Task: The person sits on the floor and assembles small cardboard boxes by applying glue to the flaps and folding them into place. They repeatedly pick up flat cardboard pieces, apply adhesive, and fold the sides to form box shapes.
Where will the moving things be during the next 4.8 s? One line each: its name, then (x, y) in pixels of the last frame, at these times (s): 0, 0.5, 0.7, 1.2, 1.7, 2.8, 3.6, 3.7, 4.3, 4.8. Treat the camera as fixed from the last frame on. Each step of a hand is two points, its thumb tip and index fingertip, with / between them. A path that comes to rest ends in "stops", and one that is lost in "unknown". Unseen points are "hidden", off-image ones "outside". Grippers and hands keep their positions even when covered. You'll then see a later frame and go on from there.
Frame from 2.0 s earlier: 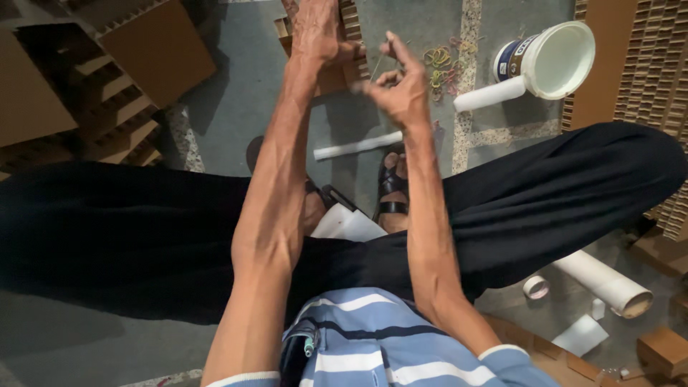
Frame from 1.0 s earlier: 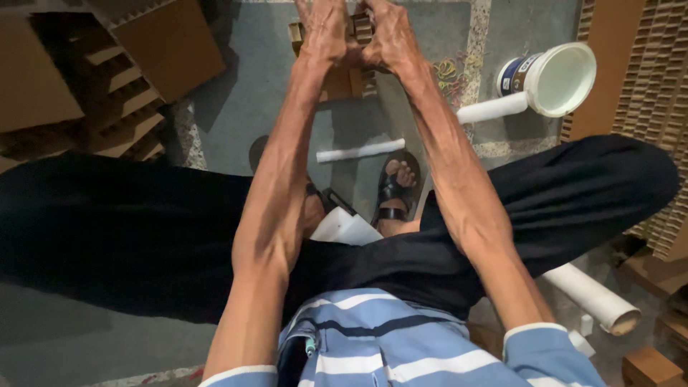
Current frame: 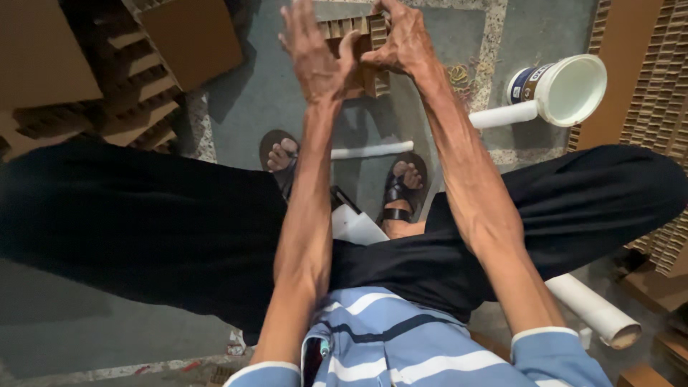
folded cardboard corner box: (357, 59) (362, 53) (363, 54) (339, 59) (334, 61) (346, 139) (354, 148) (355, 146) (358, 153) (358, 154)
thin white foam strip: (369, 151) (369, 151) (369, 151) (369, 151) (392, 147) (419, 158) (418, 159) (414, 157) (417, 171) (414, 173)
rubber band: hidden hidden hidden hidden hidden (344, 115) (349, 126) (350, 125) (356, 130) (356, 132)
left hand: (349, 31)/outside (370, 40)/outside (370, 42)/outside (390, 72)/(361, 60) (375, 97)/(356, 78) (286, 113)/(319, 106) (352, 141)/(330, 118) (352, 140)/(330, 117) (360, 141)/(338, 123) (361, 144)/(336, 129)
right hand: (366, 52)/(379, 12) (374, 40)/(382, 16) (372, 44)/(386, 11) (381, 75)/(384, 78) (345, 135)/(359, 111) (413, 105)/(420, 88) (416, 107)/(412, 97) (415, 107)/(411, 89) (449, 134)/(419, 70) (444, 141)/(412, 76)

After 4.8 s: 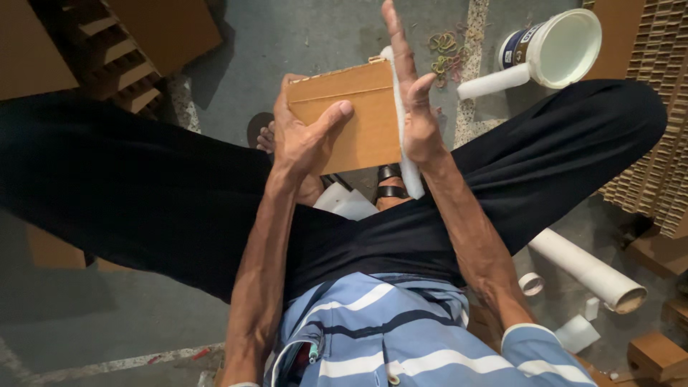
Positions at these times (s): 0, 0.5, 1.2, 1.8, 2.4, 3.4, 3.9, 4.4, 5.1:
folded cardboard corner box: (346, 116) (343, 111) (336, 94) (320, 73) (326, 81) (340, 84) (341, 89) (336, 76) (336, 75)
thin white foam strip: (402, 121) (399, 118) (395, 111) (405, 107) (440, 31) stops
rubber band: (342, 94) (340, 87) (330, 72) (313, 50) (318, 61) (329, 67) (333, 67) (333, 60) (332, 58)
left hand: (348, 105)/(322, 92) (347, 100)/(319, 85) (339, 79)/(312, 66) (286, 69)/(275, 52) (293, 73)/(286, 56) (318, 80)/(305, 63) (326, 79)/(306, 62) (316, 68)/(299, 52) (311, 62)/(291, 48)
right hand: (431, 87)/(395, 24) (421, 77)/(391, 18) (388, 57)/outside (377, 115)/(452, 27) (327, 177)/(411, 51) (386, 180)/(471, 27) (380, 176)/outside (397, 177)/(491, 7) (389, 223)/(490, 98)

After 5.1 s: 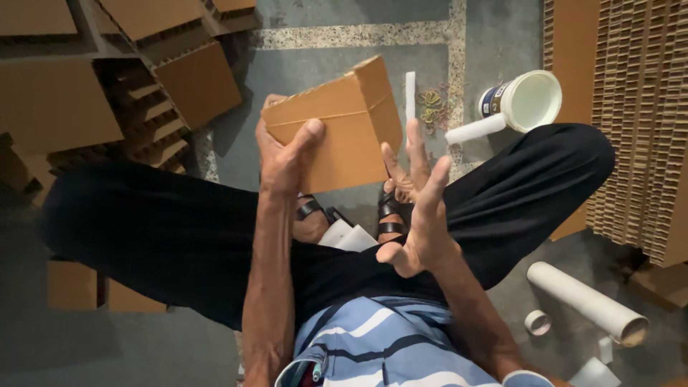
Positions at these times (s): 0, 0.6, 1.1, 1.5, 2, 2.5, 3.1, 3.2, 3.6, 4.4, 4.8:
folded cardboard corner box: (339, 129) (341, 132) (338, 131) (332, 125) (353, 135) (350, 136) (369, 147) (376, 141) (371, 133) (345, 117) (350, 129)
rubber band: (335, 116) (339, 116) (334, 115) (329, 106) (346, 119) (347, 122) (369, 126) (376, 128) (371, 135) (350, 132) (352, 148)
left hand: (318, 120)/(302, 110) (323, 124)/(306, 113) (319, 124)/(305, 115) (316, 117)/(297, 110) (338, 130)/(321, 119) (340, 130)/(320, 118) (356, 133)/(333, 105) (332, 123)/(295, 99) (312, 116)/(275, 101) (301, 126)/(316, 122) (307, 137)/(321, 126)
right hand: (386, 247)/(461, 143) (387, 233)/(462, 127) (388, 232)/(463, 118) (386, 225)/(464, 111) (422, 199)/(504, 101) (403, 188)/(468, 84) (372, 202)/(455, 89) (369, 193)/(467, 94) (364, 184)/(463, 95) (366, 191)/(437, 149) (367, 222)/(456, 140)

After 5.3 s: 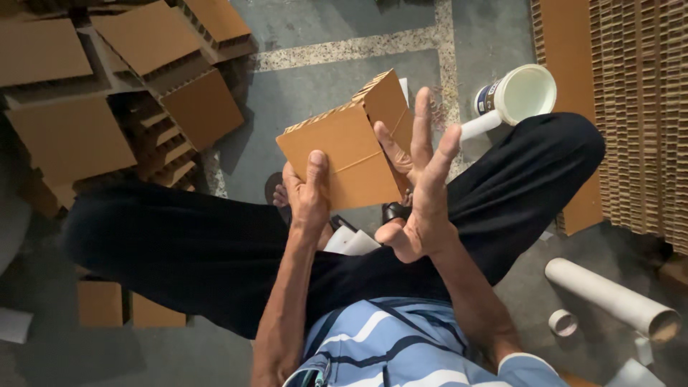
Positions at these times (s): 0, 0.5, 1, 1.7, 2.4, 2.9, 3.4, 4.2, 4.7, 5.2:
folded cardboard corner box: (348, 145) (344, 153) (342, 160) (342, 159) (341, 157) (339, 139) (340, 130) (353, 127) (360, 104) (344, 97)
rubber band: (357, 162) (357, 159) (357, 161) (358, 161) (358, 158) (357, 145) (358, 138) (358, 129) (344, 82) hidden
left hand: (315, 156)/(329, 149) (320, 157)/(328, 150) (324, 157)/(331, 153) (324, 158)/(331, 153) (324, 156)/(331, 149) (317, 142)/(323, 137) (319, 133)/(326, 130) (300, 133)/(319, 119) (304, 128)/(329, 110) (386, 165)/(376, 130)
right hand: (385, 239)/(462, 124) (372, 226)/(435, 104) (368, 223)/(430, 112) (371, 213)/(426, 106) (375, 209)/(431, 101) (383, 228)/(449, 116) (384, 233)/(458, 132) (440, 220)/(507, 147) (375, 186)/(428, 134) (391, 103)/(396, 120)

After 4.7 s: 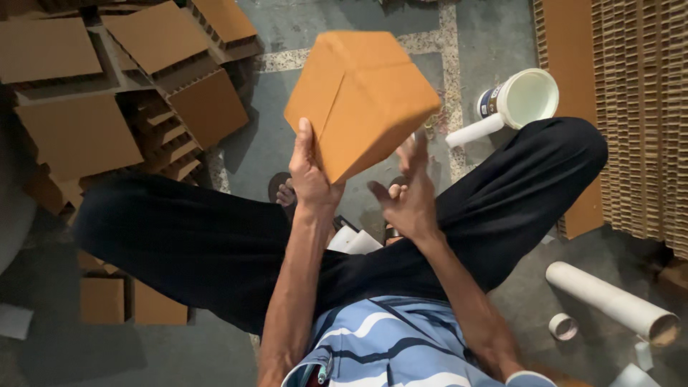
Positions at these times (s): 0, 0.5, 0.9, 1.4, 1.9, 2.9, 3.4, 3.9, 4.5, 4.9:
folded cardboard corner box: (358, 102) (343, 96) hidden hidden hidden hidden hidden hidden hidden hidden
thick white foam glue applicator: (474, 130) (474, 130) (474, 130) (474, 130) (474, 130) (558, 113) (553, 113) (541, 128) (411, 147) (412, 100)
flat three-panel cardboard piece: (189, 59) (189, 59) (189, 59) (221, 71) (325, 116) (323, 131) (326, 128) (335, 116) (343, 104) (348, 107)
left hand: (302, 126)/(327, 108) (384, 163)/(374, 128) (224, 102)/(172, 110) (241, 99)/(223, 104) (260, 103)/(284, 105) (292, 123)/(270, 121) (297, 120)/(280, 112) (303, 108)/(291, 96) (304, 97)/(299, 78) (309, 99)/(310, 85)
right hand: (373, 184)/(426, 132) (389, 101)/(394, 119) (586, 73)/(562, 51) (324, 124)/(316, 124) (389, 132)/(384, 113) (543, 108)/(551, 115) (554, 108)/(560, 117) (543, 115)/(540, 123) (399, 150)/(406, 146) (397, 115)/(403, 113)

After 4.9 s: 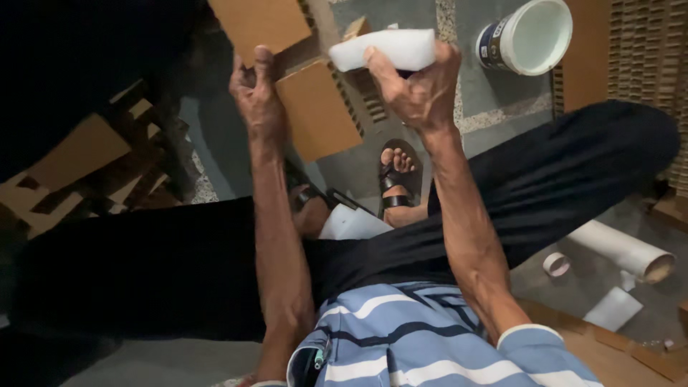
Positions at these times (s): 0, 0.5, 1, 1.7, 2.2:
thick white foam glue applicator: (383, 51) (407, 62) (412, 89) (404, 66) (423, 108)
flat three-panel cardboard piece: (312, 59) (328, 58) (322, 66) (320, 77) (320, 76)
left hand: (262, 53)/(263, 32) (280, 50)/(281, 36) (273, 56)/(284, 46) (273, 70)/(292, 58) (275, 64)/(292, 63)
right hand: (370, 67)/(378, 62) (398, 74)/(399, 78) (398, 94)/(402, 88) (396, 80)/(397, 81) (417, 113)/(412, 115)

